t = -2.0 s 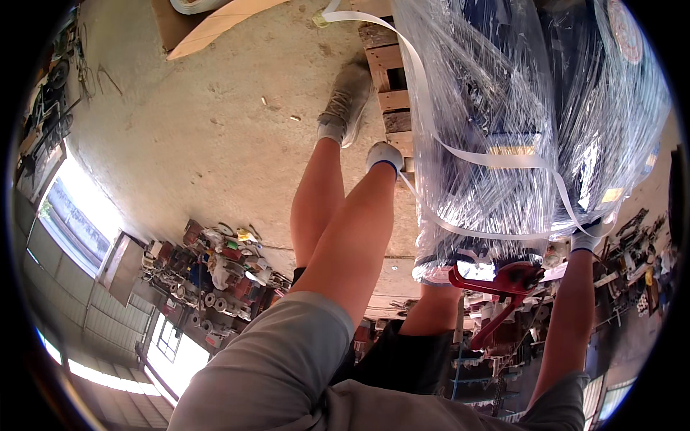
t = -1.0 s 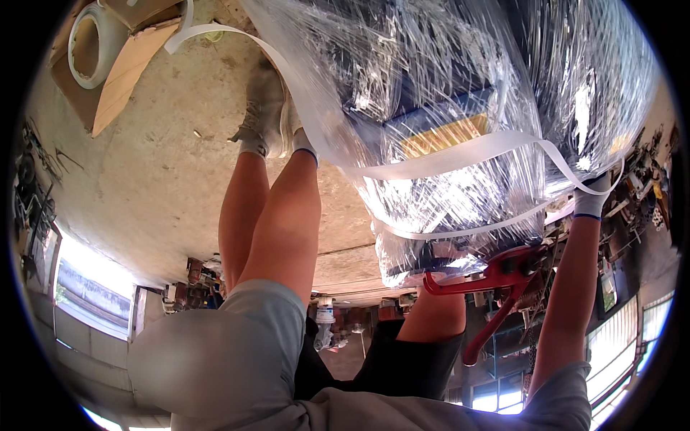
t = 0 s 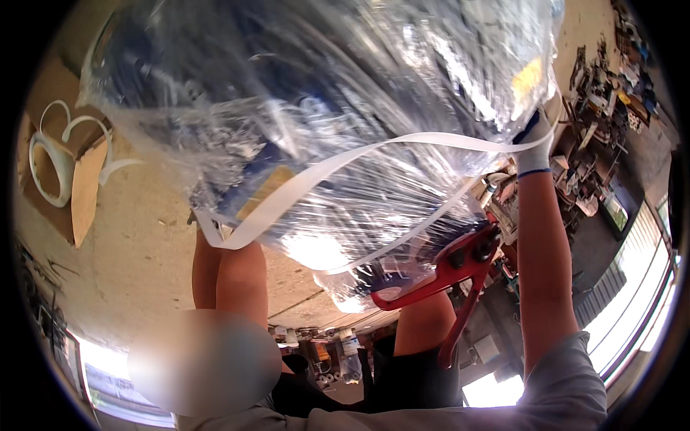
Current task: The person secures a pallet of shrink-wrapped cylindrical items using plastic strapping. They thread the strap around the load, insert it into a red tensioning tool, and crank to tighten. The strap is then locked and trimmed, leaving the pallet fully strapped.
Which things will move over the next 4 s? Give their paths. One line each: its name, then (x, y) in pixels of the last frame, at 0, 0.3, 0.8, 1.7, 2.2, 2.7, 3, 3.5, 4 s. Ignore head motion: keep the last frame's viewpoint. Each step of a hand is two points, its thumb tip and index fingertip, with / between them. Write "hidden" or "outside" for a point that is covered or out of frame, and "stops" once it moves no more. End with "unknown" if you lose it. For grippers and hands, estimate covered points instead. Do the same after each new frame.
red strap tensioning tool: (455, 269) (455, 269) (455, 269) (487, 204) (494, 118) (491, 103) (480, 107) (496, 118) (495, 114)
white plastic strap: (433, 215) (440, 171) (514, 159) (493, 68) (511, 74) (518, 62) (519, 59) (521, 64) (507, 66)
left hand: (253, 189)/(258, 192) (246, 204)/(252, 210) (478, 256)/(473, 216) (519, 74)/(518, 55) (532, 85)/(529, 64) (530, 84)/(529, 65) (529, 79)/(532, 59) (528, 83)/(535, 66) (540, 88)/(524, 58)
right hand: (536, 98)/(525, 90) (527, 93)/(518, 89) (436, 300)/(422, 282) (503, 258)/(484, 223) (507, 135)/(483, 143) (508, 128)/(481, 131) (496, 149)/(471, 139) (528, 158)/(479, 139) (519, 152)/(477, 137)

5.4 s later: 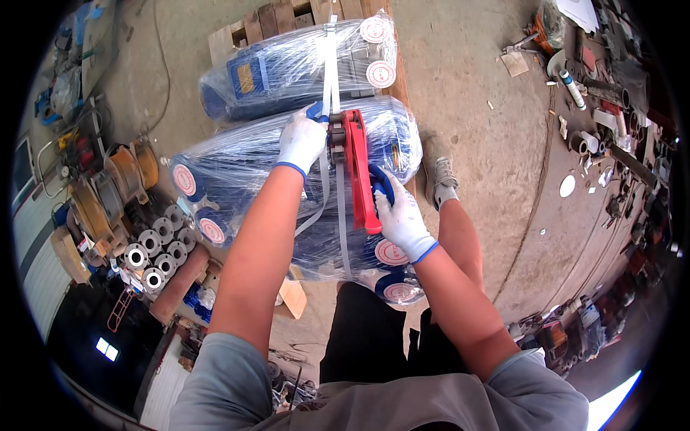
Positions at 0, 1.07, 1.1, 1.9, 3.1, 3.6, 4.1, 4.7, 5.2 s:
red strap tensioning tool: (357, 162) (356, 155) (356, 155) (360, 150) (357, 151) (353, 148) (356, 148) stops
left hand: (322, 119)/(319, 107) (327, 126)/(323, 110) (326, 127)/(322, 112) (327, 130)/(341, 115) (333, 128)/(343, 124) (332, 128)/(339, 127) (329, 133)/(336, 130) (336, 142)/(329, 131) (349, 154)/(348, 136)
right hand: (375, 196)/(381, 168) (354, 190)/(366, 146) (354, 190)/(366, 146) (363, 147)/(370, 131) (358, 118)/(370, 117) (357, 145)/(362, 121) (363, 119)/(368, 107) (360, 118)/(373, 105) (364, 123)/(375, 106)

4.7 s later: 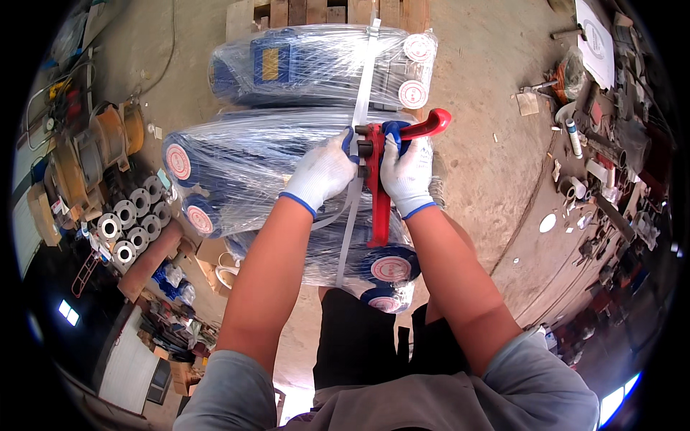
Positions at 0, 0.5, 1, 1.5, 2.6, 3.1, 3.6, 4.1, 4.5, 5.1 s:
red strap tensioning tool: (377, 165) (378, 166) (382, 164) (376, 161) (383, 160) (381, 159) (382, 153) (385, 144) (375, 147) (373, 150)
white plastic strap: (358, 123) (364, 119) (368, 148) (373, 161) (385, 153) (385, 152) (385, 149) (387, 141) (378, 143) (378, 138)
left hand: (356, 155)/(347, 141) (366, 171)/(367, 151) (379, 186)/(359, 174) (393, 227)/(381, 226) (403, 202)/(383, 198) (406, 199)/(387, 190) (409, 200)/(389, 198) (405, 200)/(394, 188) (399, 168)/(397, 159) (404, 174)/(398, 170)
right hand: (386, 138)/(400, 126) (388, 143)/(402, 128) (389, 130)/(396, 128) (385, 133)/(390, 134) (383, 189)/(387, 165) (400, 165)/(395, 162) (417, 115)/(407, 126) (406, 67)/(406, 85) (394, 106)/(393, 117) (410, 106)/(405, 123)

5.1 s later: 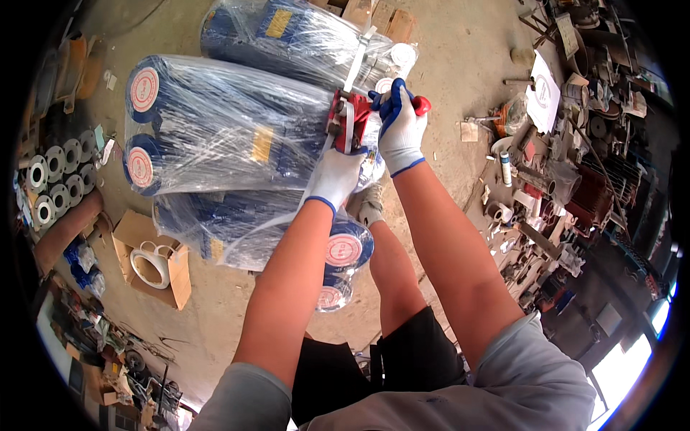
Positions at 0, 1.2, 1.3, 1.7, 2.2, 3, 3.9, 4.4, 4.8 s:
left hand: (368, 157)/(359, 156) (368, 143)/(358, 143) (367, 142)/(357, 141) (367, 139)/(355, 143) (366, 135)/(349, 128) (373, 152)/(357, 153) (369, 153)/(354, 148) (367, 154)/(353, 136) (370, 151)/(352, 142)
right hand: (403, 87)/(395, 100) (400, 45)/(398, 53) (401, 59)/(395, 69) (400, 51)/(396, 59) (383, 91)/(376, 94) (378, 132)/(373, 132) (367, 136)/(363, 139) (362, 127)/(360, 128) (396, 48)/(387, 57)

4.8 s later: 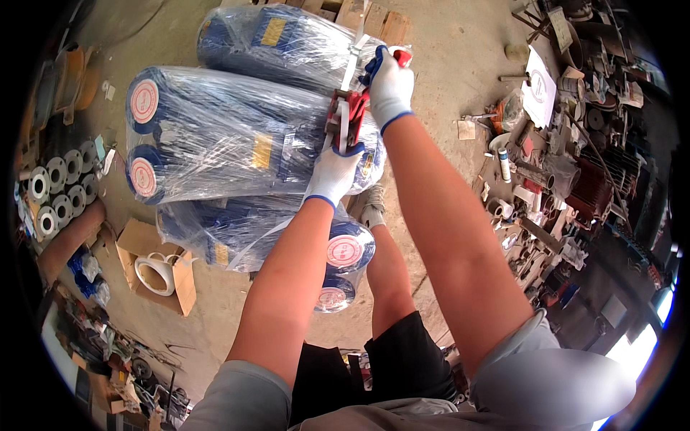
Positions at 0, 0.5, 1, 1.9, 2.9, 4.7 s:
white plastic strap: (344, 120) (342, 115) (340, 106) (345, 111) stops
left hand: (364, 153)/(347, 146) (364, 144)/(350, 149) (354, 142)/(339, 126) (362, 139)/(349, 128) (361, 143)/(340, 135) (332, 148)/(331, 137)
right hand: (383, 50)/(375, 60) (366, 49)/(363, 57) (340, 125)/(343, 126) (354, 120)/(354, 119) (363, 71)/(357, 73) (336, 166)/(344, 168)

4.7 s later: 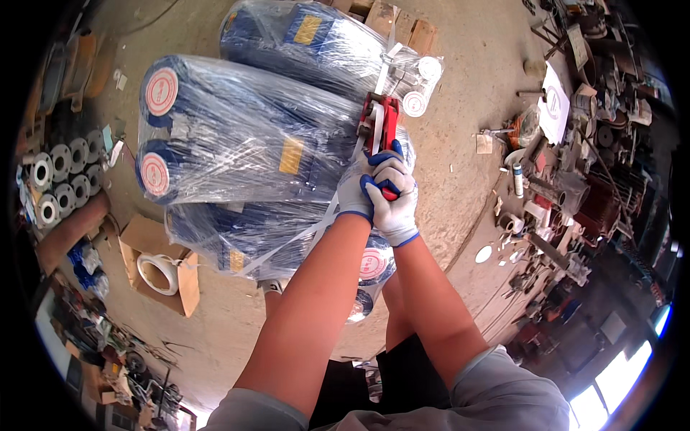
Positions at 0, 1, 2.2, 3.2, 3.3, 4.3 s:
white plastic strap: (377, 125) (362, 118) (369, 123) (365, 119) (366, 119) (368, 128)
left hand: (362, 158)/(362, 146) (371, 169)/(360, 153) (373, 172)/(361, 150) (374, 173)/(359, 157) (375, 172)/(360, 157) (321, 140)/(308, 146)
right hand: (373, 177)/(381, 180) (371, 153)/(381, 158) (365, 178)/(377, 184) (365, 161)/(376, 165) (369, 156)/(379, 159) (356, 159)/(359, 169)

